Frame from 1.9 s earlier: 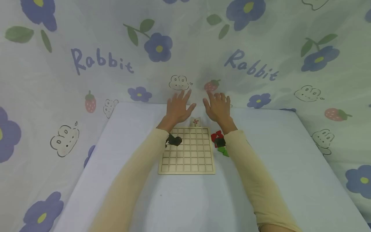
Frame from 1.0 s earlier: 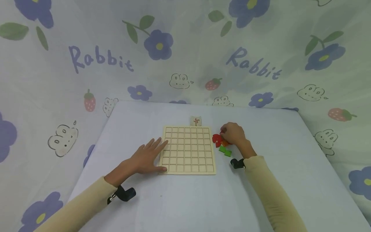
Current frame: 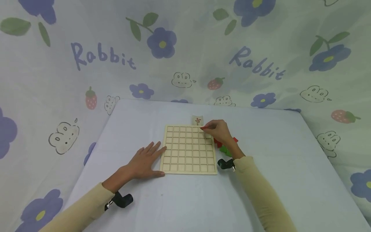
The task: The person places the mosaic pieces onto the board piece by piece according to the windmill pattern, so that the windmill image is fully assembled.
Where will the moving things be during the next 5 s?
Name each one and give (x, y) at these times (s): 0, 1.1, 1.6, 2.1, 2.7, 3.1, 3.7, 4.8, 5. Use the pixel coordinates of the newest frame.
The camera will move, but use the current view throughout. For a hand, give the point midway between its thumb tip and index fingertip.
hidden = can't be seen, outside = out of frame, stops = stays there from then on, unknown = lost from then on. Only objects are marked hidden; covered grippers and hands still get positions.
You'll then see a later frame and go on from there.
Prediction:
red quarter-circle tile: (203, 128) (188, 134) stops
red quarter-circle tile: hidden (218, 137) (218, 137) (218, 137) (218, 137) (218, 137) (221, 137) (201, 135) (200, 135)
right hand: (201, 130) (186, 133) (186, 135) (188, 133) (210, 134) (215, 138) (216, 140) (198, 136) (196, 137)

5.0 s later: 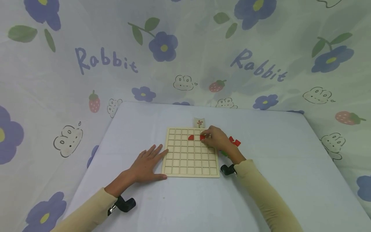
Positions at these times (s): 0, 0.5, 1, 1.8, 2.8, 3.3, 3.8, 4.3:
red quarter-circle tile: (202, 137) (200, 136) (192, 142) stops
right hand: (198, 139) (196, 137) (189, 142) (187, 145) (201, 142) (211, 141) (215, 143) (214, 140)

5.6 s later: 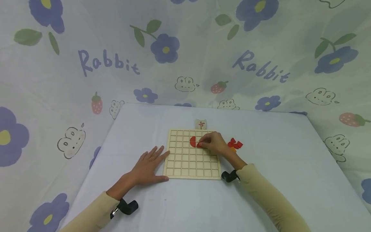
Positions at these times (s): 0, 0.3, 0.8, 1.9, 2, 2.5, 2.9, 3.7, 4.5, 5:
red quarter-circle tile: hidden hidden hidden (224, 149) (224, 149) (224, 147) (220, 142) (207, 145) stops
right hand: (196, 144) (196, 145) (198, 143) (221, 147) (221, 149) (220, 150) (215, 145) (203, 145) (202, 146) (209, 145)

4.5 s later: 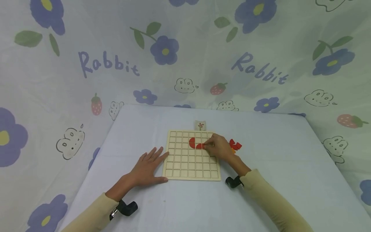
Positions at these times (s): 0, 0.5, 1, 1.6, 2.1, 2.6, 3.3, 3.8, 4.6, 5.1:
red quarter-circle tile: hidden hidden hidden (232, 146) (233, 147) (233, 150) (226, 144) (222, 144) (202, 151) (198, 152)
right hand: (201, 147) (208, 146) (220, 147) (225, 149) (227, 150) (231, 153) (223, 147) (218, 146) (199, 151) (194, 153)

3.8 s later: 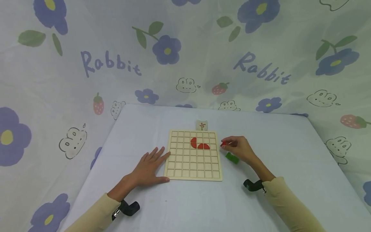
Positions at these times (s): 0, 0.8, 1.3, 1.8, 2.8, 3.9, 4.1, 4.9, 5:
red quarter-circle tile: (224, 144) (203, 151) (200, 152) stops
red quarter-circle tile: (234, 142) (234, 142) (234, 142) (234, 142) (234, 143) (228, 142) (223, 144) (202, 156) (201, 157)
right hand: (219, 146) (201, 151) (196, 153) (202, 151) (231, 145) (224, 144) (219, 145) (200, 157) (199, 157)

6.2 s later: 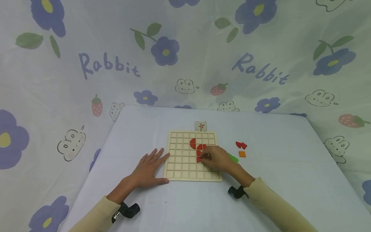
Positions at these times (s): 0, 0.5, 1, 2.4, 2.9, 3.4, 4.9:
red quarter-circle tile: (238, 144) (238, 144) (238, 144) (242, 147) (245, 148) (240, 149) (202, 149)
right hand: (197, 162) (202, 160) (213, 155) (238, 150) (239, 152) (236, 151) (199, 149)

